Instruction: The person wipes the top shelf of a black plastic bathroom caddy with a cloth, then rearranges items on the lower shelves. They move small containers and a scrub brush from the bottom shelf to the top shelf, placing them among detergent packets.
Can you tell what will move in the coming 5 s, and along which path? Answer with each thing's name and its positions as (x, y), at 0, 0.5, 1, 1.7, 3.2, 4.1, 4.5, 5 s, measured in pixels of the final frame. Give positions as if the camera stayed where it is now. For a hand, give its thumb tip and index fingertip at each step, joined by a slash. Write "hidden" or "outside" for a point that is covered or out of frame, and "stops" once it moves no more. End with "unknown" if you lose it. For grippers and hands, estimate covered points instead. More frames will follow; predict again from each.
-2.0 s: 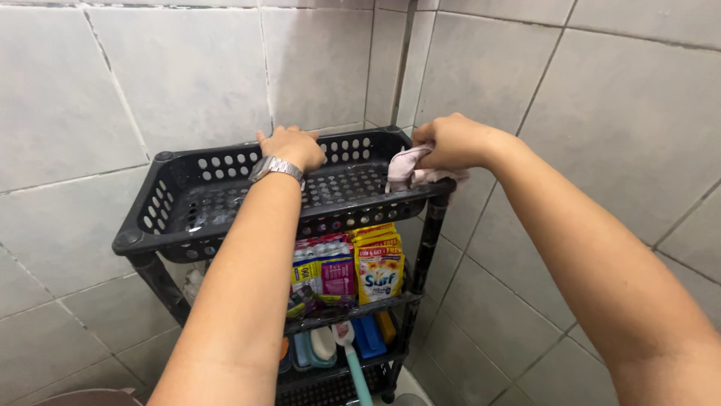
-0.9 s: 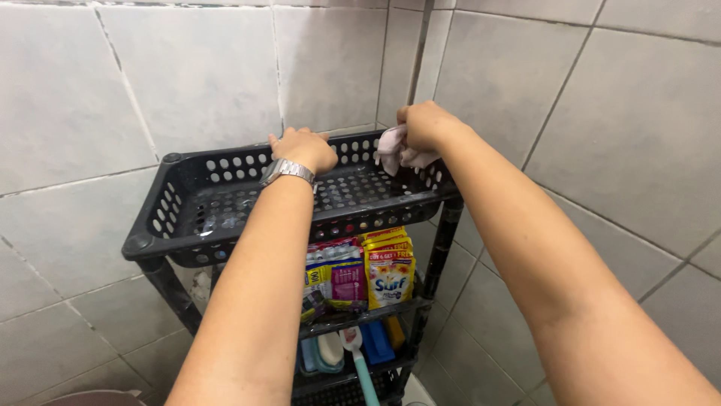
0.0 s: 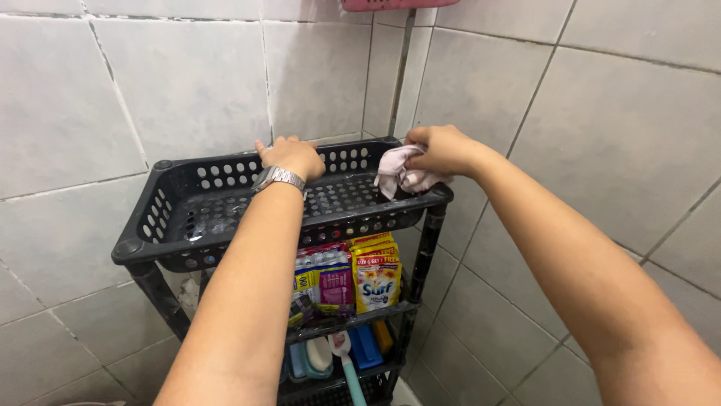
pale pink cloth: (402, 170) (406, 172) (390, 161) (396, 164) (384, 159) (439, 174) (454, 154) (425, 212)
right hand: (409, 164)/(407, 149) (416, 172)/(414, 152) (398, 159)/(393, 147) (399, 160)/(400, 142) (390, 149)/(387, 134) (441, 169)/(430, 158) (463, 147)/(452, 126) (435, 207)/(416, 183)

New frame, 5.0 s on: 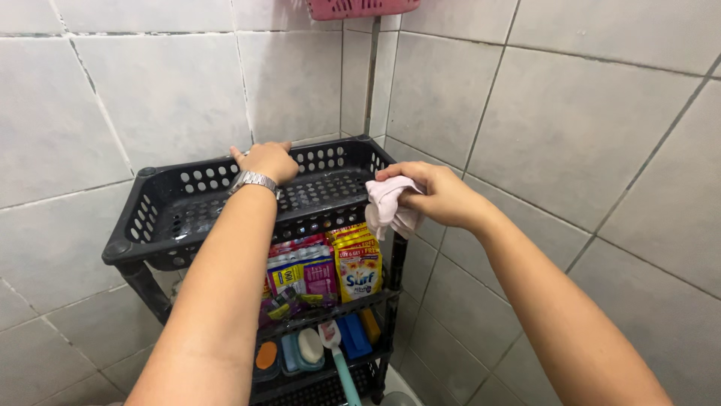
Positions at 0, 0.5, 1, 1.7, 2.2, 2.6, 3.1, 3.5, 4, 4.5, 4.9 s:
pale pink cloth: (391, 204) (388, 210) (387, 213) (299, 233) (196, 260) (171, 267) (164, 267) (158, 269) (210, 259) (321, 224) (233, 186)
left hand: (286, 166)/(290, 145) (247, 155)/(253, 137) (152, 192)/(153, 187) (139, 211)/(143, 195) (130, 208)/(143, 197) (141, 203)/(147, 193) (140, 207)/(147, 200) (144, 207)/(148, 200) (141, 213)/(148, 202) (139, 210)/(144, 198) (138, 204)/(141, 194)
right hand: (399, 198)/(381, 178) (401, 206)/(380, 185) (399, 208)/(377, 190) (306, 228)/(281, 212) (199, 253)/(178, 235) (174, 259)/(155, 240) (165, 259)/(150, 241) (163, 261)/(145, 242) (219, 251)/(197, 236) (336, 219)/(309, 205) (244, 176)/(220, 155)

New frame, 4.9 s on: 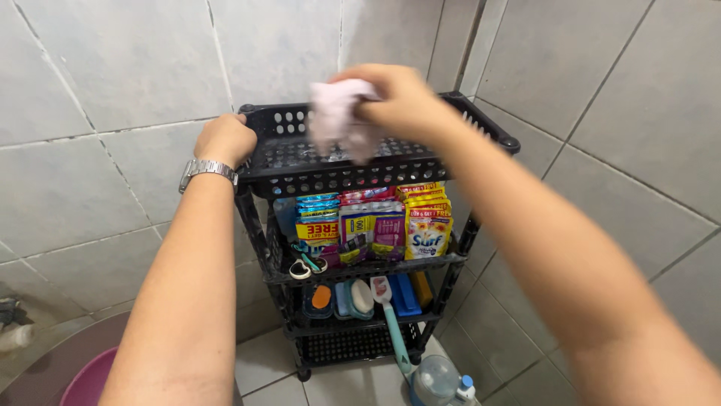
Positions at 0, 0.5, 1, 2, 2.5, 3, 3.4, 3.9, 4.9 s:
pale pink cloth: (341, 117) (274, 164) (338, 163) (439, 127) (280, 166) (377, 161) (450, 152) (476, 149) (325, 165)
right hand: (354, 109)/(334, 84) (282, 163)/(269, 146) (349, 164)/(330, 146) (449, 114)/(427, 99) (283, 164)/(273, 150) (390, 160)/(362, 145) (462, 153)/(438, 138) (482, 147)/(467, 142) (325, 163)/(314, 157)

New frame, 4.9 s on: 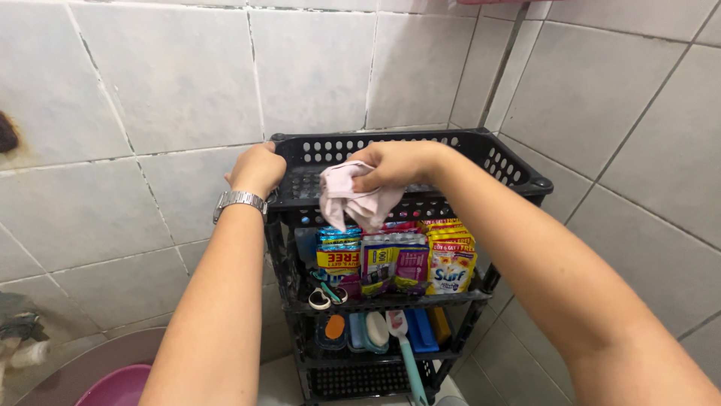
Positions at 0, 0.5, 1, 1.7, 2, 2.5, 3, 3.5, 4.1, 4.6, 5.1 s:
pale pink cloth: (354, 195) (313, 194) (306, 132) (282, 147) (284, 163) (278, 173) (282, 158) (283, 162) (283, 174) (283, 171) (290, 168)
left hand: (272, 164)/(273, 143) (273, 166)/(278, 151) (268, 161)/(264, 153) (256, 127)/(227, 134) (247, 114)/(206, 121) (221, 108)/(212, 122) (229, 110)/(220, 121) (246, 108)/(222, 120) (242, 105)/(220, 114) (250, 105)/(222, 112) (256, 111)/(233, 118)
right hand: (354, 193)/(343, 186) (314, 188)/(304, 182) (306, 120)/(303, 119) (278, 148)/(285, 139) (281, 166)/(275, 155) (272, 187)/(264, 170) (280, 162)/(287, 154) (276, 159)/(279, 164) (280, 186)/(274, 181) (276, 170)/(276, 175) (278, 158)/(273, 161)

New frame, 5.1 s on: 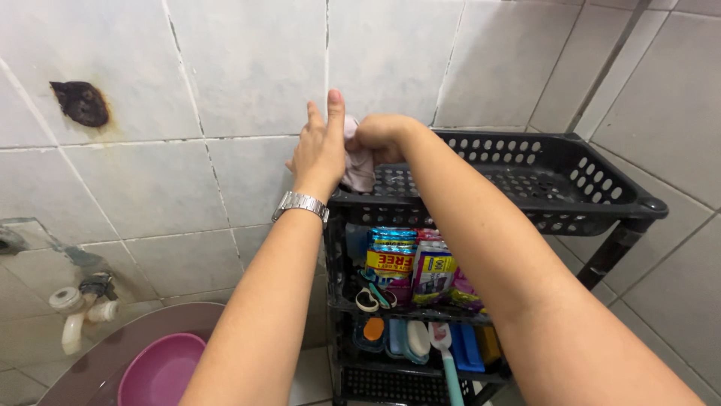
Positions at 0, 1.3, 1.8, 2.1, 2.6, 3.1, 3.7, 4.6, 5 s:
pale pink cloth: (356, 159) (435, 184) (508, 185) (529, 188) (514, 188) (364, 188) (370, 187) (503, 183) (530, 187)
left hand: (336, 97)/(306, 103) (377, 132)/(332, 137) (382, 144)/(339, 134) (372, 145)/(338, 139) (371, 142)/(336, 130) (365, 120)/(345, 131) (375, 131)/(343, 128) stops
right hand: (346, 148)/(339, 150) (409, 199)/(445, 194) (507, 181)/(512, 172) (497, 196)/(528, 205) (525, 197)/(524, 187) (362, 187)/(358, 179) (377, 182)/(373, 178) (515, 180)/(495, 170) (536, 193)/(539, 183)

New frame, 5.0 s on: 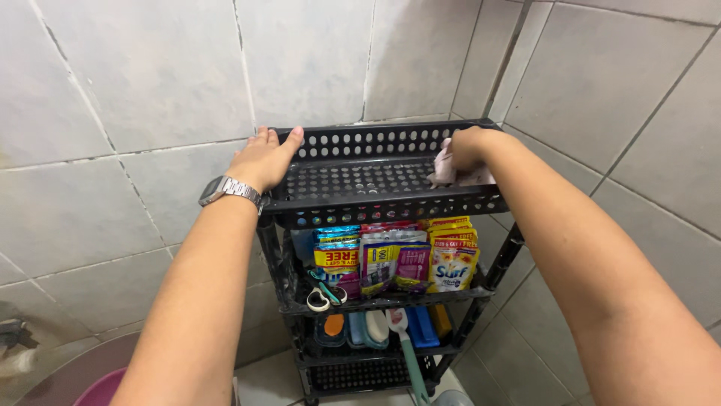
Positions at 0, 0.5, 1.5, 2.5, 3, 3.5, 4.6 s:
pale pink cloth: (455, 168) (348, 182) (415, 169) (431, 172) (308, 184) (320, 171) (408, 167)
right hand: (460, 173)/(463, 164) (343, 179)/(339, 179) (406, 169)/(414, 167) (432, 166)/(431, 160) (317, 185)/(317, 179) (307, 154)/(333, 130) (400, 141)/(409, 155)

